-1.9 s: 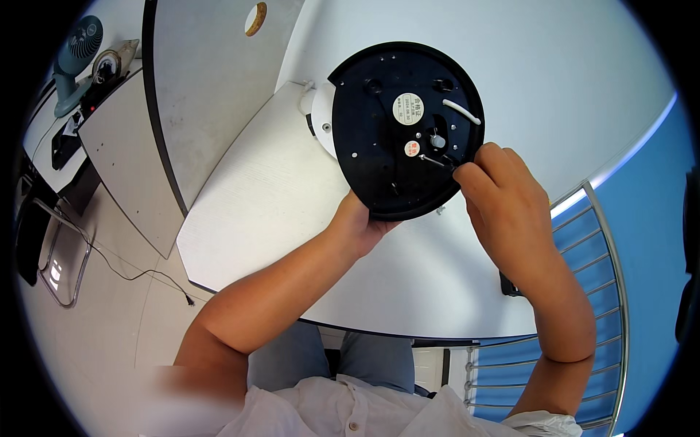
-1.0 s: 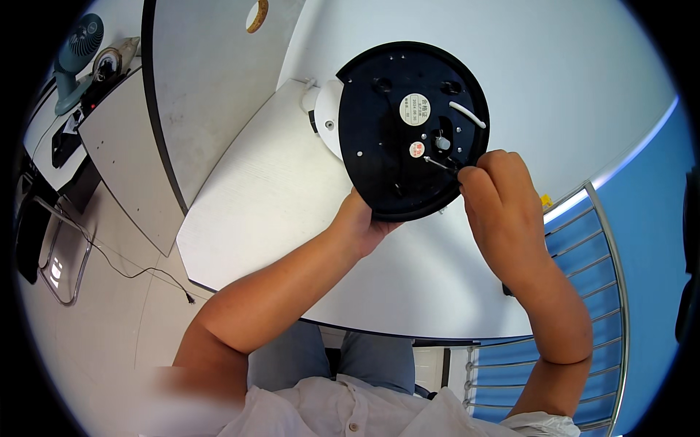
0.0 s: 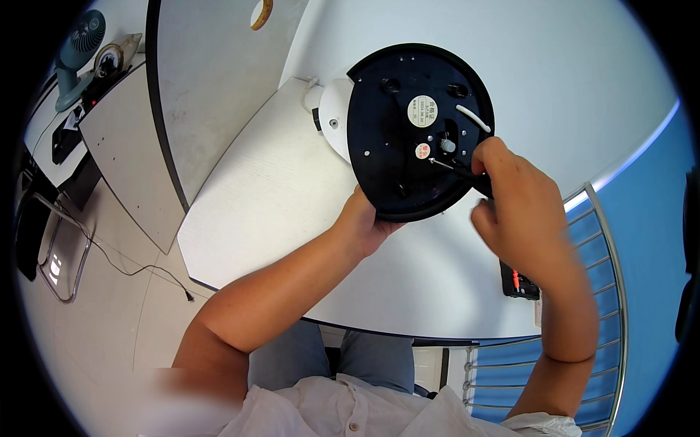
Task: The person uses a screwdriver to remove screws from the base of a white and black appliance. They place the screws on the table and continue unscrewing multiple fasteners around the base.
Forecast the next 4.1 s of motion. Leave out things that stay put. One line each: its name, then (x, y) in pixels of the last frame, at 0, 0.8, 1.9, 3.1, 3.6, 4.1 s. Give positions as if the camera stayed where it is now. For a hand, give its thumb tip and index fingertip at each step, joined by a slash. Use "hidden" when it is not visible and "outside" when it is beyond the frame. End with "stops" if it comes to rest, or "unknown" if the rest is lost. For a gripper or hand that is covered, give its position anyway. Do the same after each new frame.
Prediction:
right hand: (486, 197)/(484, 174) (471, 192)/(485, 177) (480, 196)/(488, 175) (492, 203)/(482, 181) (463, 203)/(486, 191) (478, 203)/(482, 178)

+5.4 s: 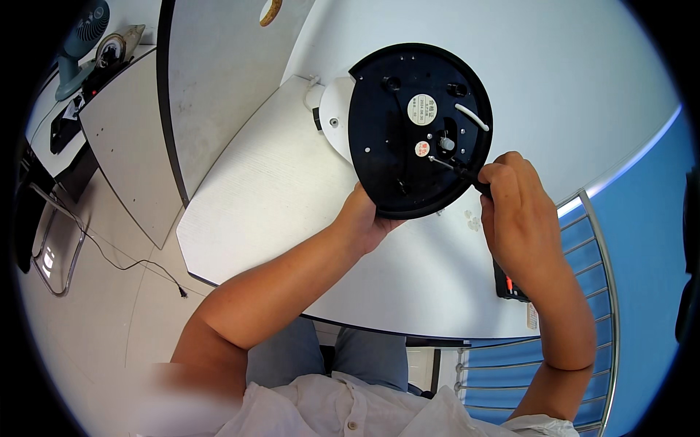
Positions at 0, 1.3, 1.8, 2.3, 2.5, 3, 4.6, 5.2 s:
white appliance with round black base: (417, 131) (415, 130) (415, 131) (398, 139) (392, 144) (392, 153) (396, 151) (393, 146)
black-handled screwdriver: (468, 176) (465, 177) (457, 180) (462, 192) (456, 204) (454, 214) stops
small silver screw: (431, 158) (429, 156) (428, 159) (430, 162) (431, 168) (435, 180) stops
left hand: (397, 166)/(407, 169) (395, 166)/(409, 168) (396, 165)/(407, 166) (386, 174)/(405, 175) (384, 178)/(408, 181) (378, 181)/(410, 190) (387, 187)/(416, 192) (380, 183)/(414, 191)
right hand: (492, 200)/(486, 176) (485, 198)/(484, 187) (471, 209)/(470, 206) (464, 221)/(475, 195) (456, 237)/(464, 222) (453, 239)/(463, 223) (443, 244)/(458, 219) (443, 249)/(455, 234)

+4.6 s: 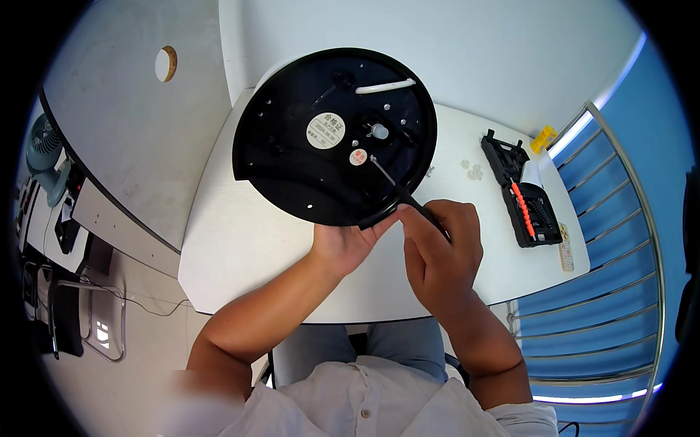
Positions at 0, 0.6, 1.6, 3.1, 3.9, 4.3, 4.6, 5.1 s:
white appliance with round black base: (336, 138) (329, 134) (318, 127) (304, 111) (296, 108) (291, 106) stops
black-handled screwdriver: (407, 198) (404, 196) (407, 149) hidden hidden hidden hidden hidden
small silver screw: (373, 158) (372, 157) (366, 152) (339, 121) (334, 115) (329, 112) stops
left hand: (338, 180)/(375, 171) (330, 178)/(372, 171) (325, 165)/(368, 155) (320, 153)/(364, 144) (314, 149)/(361, 138) stops
right hand: (407, 228)/(405, 199) (406, 234)/(408, 217) (419, 154)/(423, 136) (346, 123)/(350, 118) (340, 116)/(344, 112) (337, 110)/(338, 108) (337, 103)/(337, 100) (336, 102)/(337, 99)

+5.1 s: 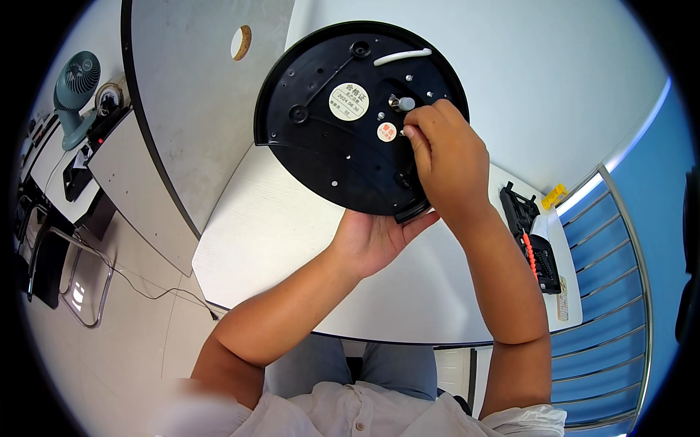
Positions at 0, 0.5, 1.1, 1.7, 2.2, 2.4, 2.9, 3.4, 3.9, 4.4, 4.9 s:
white appliance with round black base: (361, 119) (359, 118) (363, 122) (410, 188) (427, 197) (443, 194) (451, 197) (456, 198) (456, 197) (449, 199) (459, 201)
black-handled screwdriver: hidden hidden hidden hidden hidden hidden hidden hidden hidden (486, 273) (555, 253)
small silver screw: (402, 132) (398, 134) (399, 129) (439, 183) (456, 188) (466, 182) (470, 182) (471, 184) (482, 184) (471, 186) (479, 189)
left hand: (379, 165)/(418, 166) (377, 164)/(419, 165) (365, 183)/(379, 188) (365, 168)/(341, 85) (376, 125)/(391, 98) (396, 120)/(409, 96) (408, 127)/(416, 100) (414, 132)/(419, 102) (415, 130)/(419, 103) (400, 135)/(405, 102) (411, 143)/(409, 107)
right hand: (411, 128)/(413, 125) (416, 141)/(426, 126) (444, 150)/(439, 138) (490, 171)/(482, 149) (497, 189)/(510, 170) (466, 194)/(478, 186) (474, 181)/(480, 184) (473, 184)/(479, 188) (487, 190)/(492, 178) (493, 273)/(495, 264) (554, 275)/(567, 270)

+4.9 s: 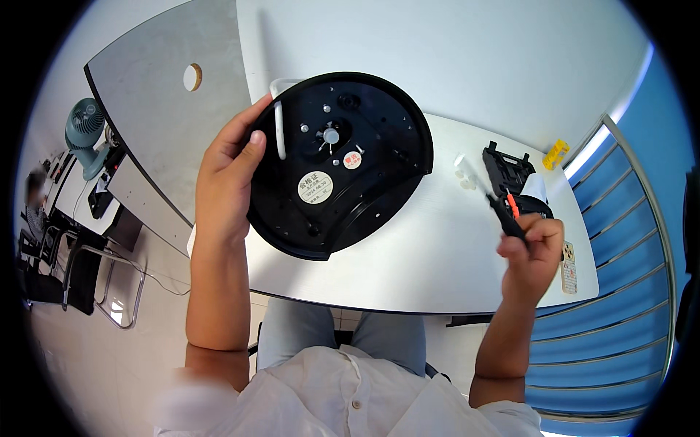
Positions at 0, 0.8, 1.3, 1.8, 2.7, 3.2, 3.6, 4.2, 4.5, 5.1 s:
black-handled screwdriver: (498, 205) (407, 195) (407, 194) (408, 189) (413, 167) (413, 160) (401, 173) (408, 170) (402, 173) (408, 169)
left hand: (262, 129)/(270, 100) (262, 135)/(271, 102) (263, 136)/(271, 104) (263, 138)/(270, 105) (264, 144)/(271, 109) (269, 150)/(275, 113) (277, 153)/(282, 116) unknown
right hand: (499, 233)/(520, 225) (417, 220)/(423, 201) (416, 217)/(421, 200) (421, 209)/(425, 194) (446, 167)/(431, 170) (444, 151)/(438, 156) (420, 195)/(413, 182) (419, 192)/(429, 177) (414, 192)/(429, 165) (416, 195)/(439, 177)

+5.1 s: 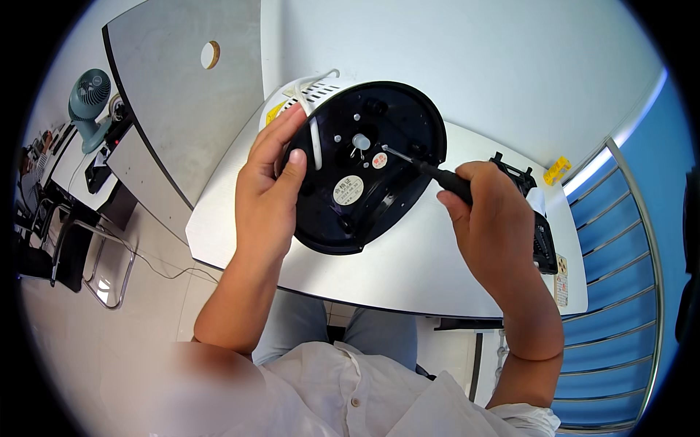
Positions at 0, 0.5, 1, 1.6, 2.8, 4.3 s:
white appliance with round black base: (359, 163) (356, 164) (354, 165) (353, 164) (346, 164) (320, 160)
black-handled screwdriver: (431, 172) (428, 169) (429, 170) (429, 174) (429, 175) (393, 211)
small silver screw: (385, 147) (382, 148) (381, 150) (382, 150) (378, 151) (366, 180)
left hand: (298, 150)/(301, 112) (300, 153)/(301, 115) (304, 158)/(303, 119) (305, 161)/(303, 121) (304, 171)/(303, 131) (304, 215)/(312, 181)
right hand: (435, 197)/(459, 183) (434, 196)/(464, 184) (444, 194)/(466, 184) (432, 191)/(462, 185) (434, 193)/(450, 179) (393, 222)/(400, 212)

